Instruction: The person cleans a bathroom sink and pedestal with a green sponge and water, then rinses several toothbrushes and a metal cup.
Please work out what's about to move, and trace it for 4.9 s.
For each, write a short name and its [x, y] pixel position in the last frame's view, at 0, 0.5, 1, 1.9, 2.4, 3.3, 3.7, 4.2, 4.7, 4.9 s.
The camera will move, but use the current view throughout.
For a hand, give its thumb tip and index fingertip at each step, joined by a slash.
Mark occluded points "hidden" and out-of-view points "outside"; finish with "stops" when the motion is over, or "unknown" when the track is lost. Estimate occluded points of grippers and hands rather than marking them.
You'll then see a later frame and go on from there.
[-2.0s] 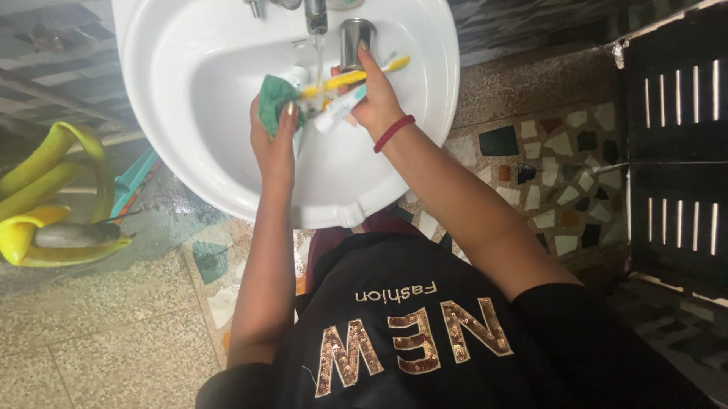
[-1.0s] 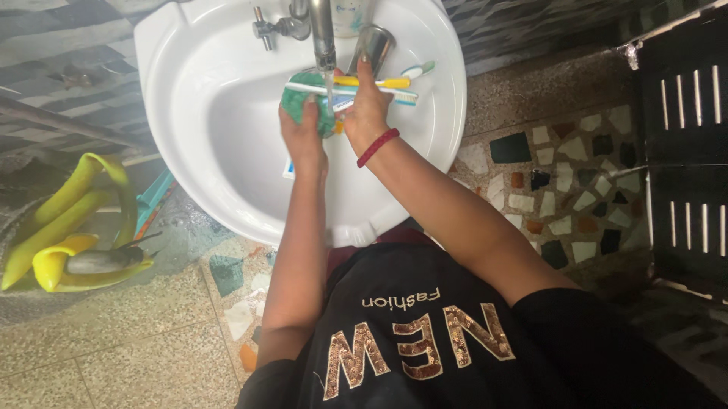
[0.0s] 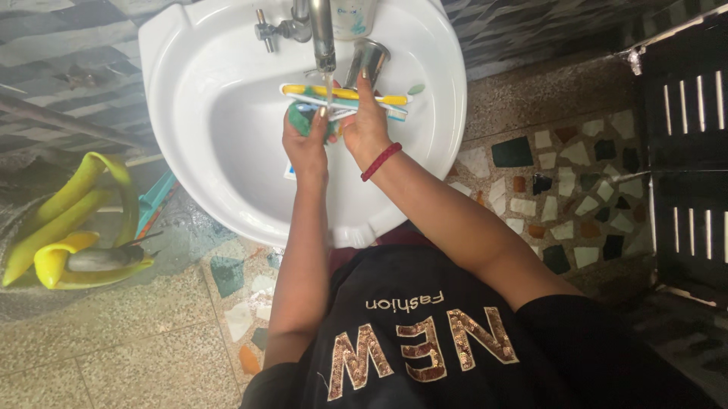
green sponge: [303, 118] [296, 121] [241, 135] [443, 65] outside outside outside outside [307, 183] [275, 191]
bunch of toothbrushes: [348, 99] [358, 107] [331, 133] [542, 96] [608, 86] [646, 89] [621, 88] [605, 74] [385, 124] [360, 134]
metal cup: [366, 64] [353, 61] [298, 131] [525, 60] [608, 48] [650, 64] [620, 63] [598, 51] [350, 107] [328, 106]
left hand: [324, 110]/[315, 100] [301, 119]/[297, 112] [235, 127]/[239, 123] [452, 65]/[447, 56] outside outside outside [579, 11]/outside [316, 175]/[308, 165] [276, 182]/[270, 174]
right hand: [365, 75]/[357, 75] [359, 79]/[354, 74] [309, 148]/[313, 128] [548, 69]/[536, 66] [616, 66]/[611, 67] [636, 77]/[642, 65] [613, 77]/[615, 67] [587, 74]/[596, 58] [365, 135]/[365, 122] [336, 135]/[339, 128]

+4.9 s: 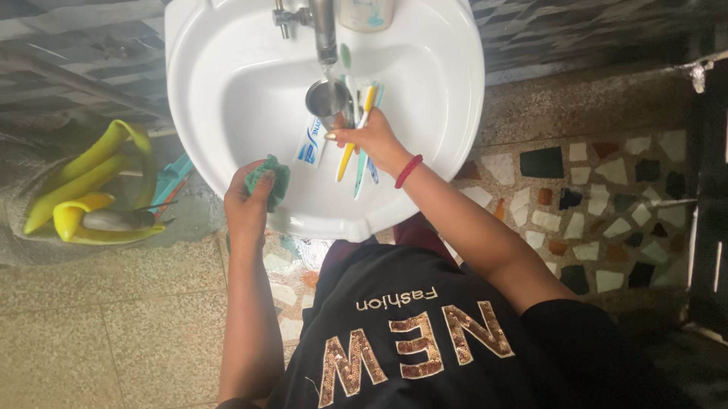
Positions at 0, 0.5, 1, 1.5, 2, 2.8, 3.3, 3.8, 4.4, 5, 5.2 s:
green sponge: [268, 182] [270, 159] [275, 161] [328, 145] [311, 112] [316, 143] [338, 117] [315, 133] [360, 122] [355, 134] [353, 139]
bunch of toothbrushes: [359, 134] [362, 128] [394, 119] outside [389, 117] [513, 31] outside outside outside outside outside
metal cup: [330, 103] [333, 102] [359, 82] outside [344, 88] outside outside outside outside outside outside
left hand: [270, 174]/[267, 164] [248, 153]/[258, 139] [253, 154]/[264, 144] [304, 133]/[318, 129] [307, 102]/[305, 86] [308, 122]/[311, 114] [332, 107]/[334, 91] [287, 106]/[305, 118] [348, 99]/[357, 103] [342, 113]/[350, 112] [338, 118]/[345, 116]
right hand: [335, 134]/[339, 126] [335, 135]/[340, 124] [360, 110]/[367, 100] outside [352, 124]/[362, 91] [471, 1]/[461, 2] outside outside outside outside outside

